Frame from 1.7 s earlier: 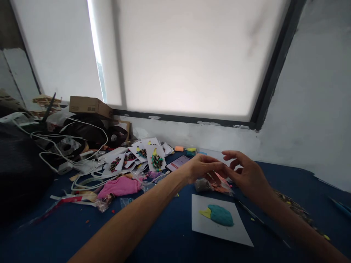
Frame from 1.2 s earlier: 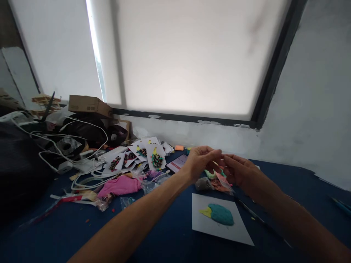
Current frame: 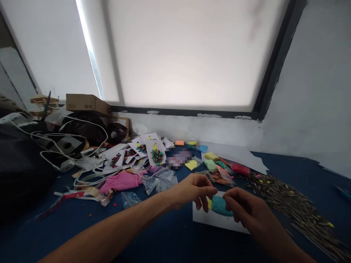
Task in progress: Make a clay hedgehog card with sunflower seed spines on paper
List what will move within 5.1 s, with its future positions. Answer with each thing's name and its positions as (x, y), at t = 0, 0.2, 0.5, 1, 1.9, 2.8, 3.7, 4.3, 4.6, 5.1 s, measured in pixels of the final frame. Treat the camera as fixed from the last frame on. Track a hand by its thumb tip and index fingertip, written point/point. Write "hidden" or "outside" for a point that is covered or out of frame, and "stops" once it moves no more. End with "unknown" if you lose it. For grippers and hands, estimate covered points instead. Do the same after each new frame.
tiny dark clay ball: hidden hidden (220, 193) (216, 201) (210, 198) hidden (209, 197) hidden hidden hidden
left hand: (224, 189)/(214, 194) (222, 188)/(219, 200) (225, 189)/(226, 206) (205, 214)/(206, 196) (201, 216)/(204, 197) stops
right hand: (224, 195)/(223, 205) (221, 197)/(222, 203) (217, 195)/(221, 199) (215, 201)/(215, 205) (212, 198)/(210, 203) (216, 198)/(213, 202) (213, 196)/(211, 200) (223, 205)/(210, 201) stops

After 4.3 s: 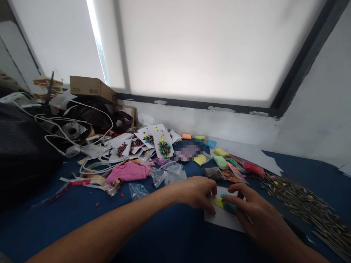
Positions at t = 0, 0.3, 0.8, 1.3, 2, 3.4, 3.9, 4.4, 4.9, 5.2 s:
small plastic bag of dark brown clay: (213, 173) (213, 173) (213, 173) (213, 173) (216, 173) (229, 195) (227, 194) (227, 199) (226, 198) (220, 194)
left hand: (214, 216)/(215, 198) (214, 217)/(215, 198) (214, 217)/(215, 198) (215, 191)/(215, 189) (211, 180)/(217, 163) (243, 193)/(237, 193) (241, 189)/(233, 191) (247, 196)/(235, 193) (248, 202)/(232, 192) (238, 180)/(231, 183)
right hand: (239, 206)/(222, 201) (239, 207)/(220, 203) (240, 206)/(221, 202) (251, 188)/(249, 197) (250, 183)/(248, 191) (242, 189)/(244, 206) (242, 195)/(235, 195) (242, 198)/(233, 199) (245, 200)/(239, 200) (251, 187)/(244, 187)

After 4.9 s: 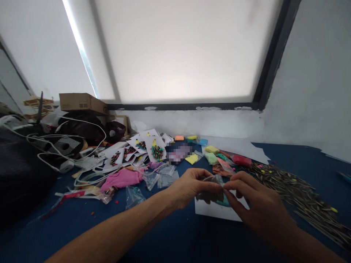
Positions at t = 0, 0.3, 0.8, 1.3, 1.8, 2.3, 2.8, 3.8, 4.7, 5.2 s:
small plastic bag of dark brown clay: (213, 190) (207, 187) (205, 203) (205, 189) (206, 188) (207, 167) hidden hidden hidden hidden
small strip of dark brown clay: hidden (224, 174) (226, 177) (229, 176) (232, 174) (234, 173) (240, 176) (237, 171) hidden hidden
left hand: (227, 189)/(216, 183) (218, 171)/(216, 175) (225, 182)/(228, 194) (212, 168)/(211, 179) (217, 170)/(209, 180) (208, 168)/(209, 163) (242, 176)/(248, 165) (241, 160)/(233, 164) (231, 148)/(258, 183) (245, 164)/(255, 179)
right hand: (226, 189)/(222, 190) (230, 176)/(226, 177) (227, 176)/(223, 177) (219, 187)/(213, 189) (221, 188)/(225, 201) (234, 170)/(230, 172) (239, 165)/(232, 166) (242, 163)/(234, 169) (239, 169)/(235, 165) (240, 167)/(233, 163)

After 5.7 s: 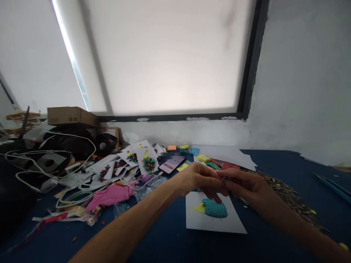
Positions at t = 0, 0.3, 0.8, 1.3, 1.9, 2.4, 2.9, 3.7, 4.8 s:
left hand: (225, 184)/(228, 188) (225, 183)/(228, 189) (224, 183)/(225, 190) (223, 179)/(221, 186) (227, 184)/(223, 190) (219, 177)/(222, 176) (218, 179)/(222, 176) (226, 184)/(231, 184) (229, 187)/(230, 195)
right hand: (224, 181)/(214, 175) (222, 183)/(218, 184) (221, 183)/(216, 181) (221, 184)/(215, 179) (225, 186)/(221, 189) (227, 178)/(225, 181) (224, 177)/(221, 176) unknown

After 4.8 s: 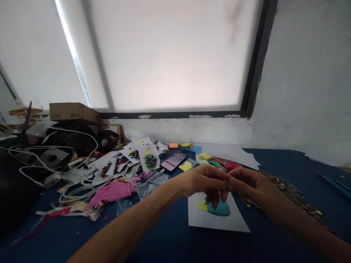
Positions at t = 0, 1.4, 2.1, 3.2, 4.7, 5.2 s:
small strip of dark brown clay: (229, 185) (228, 183) hidden (223, 202) hidden hidden
left hand: (235, 185)/(236, 194) (231, 179)/(228, 184) (233, 185)/(228, 189) (205, 184)/(205, 188) (201, 189)/(205, 192) (201, 189)/(205, 192)
right hand: (228, 177)/(225, 184) (229, 181)/(223, 177) (227, 187)/(223, 187) (225, 199)/(224, 205) (222, 211)/(226, 221) (235, 224)/(224, 227)

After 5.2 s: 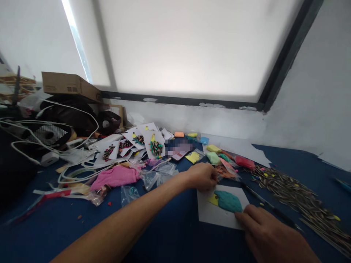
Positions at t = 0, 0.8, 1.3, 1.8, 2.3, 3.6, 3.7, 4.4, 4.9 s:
left hand: (211, 184)/(215, 187) (212, 184)/(215, 186) (211, 184)/(214, 186) (211, 184)/(214, 188) (211, 185)/(215, 188) (297, 192)/(306, 184) (295, 181)/(306, 185) (292, 175)/(303, 201) (297, 172)/(297, 182)
right hand: (253, 226)/(240, 226) (264, 232)/(237, 222) (261, 231)/(236, 218) (270, 238)/(239, 219) (269, 237)/(239, 222) (258, 199)/(265, 176) (261, 196)/(268, 171) (269, 194)/(263, 166) (272, 195)/(267, 179)

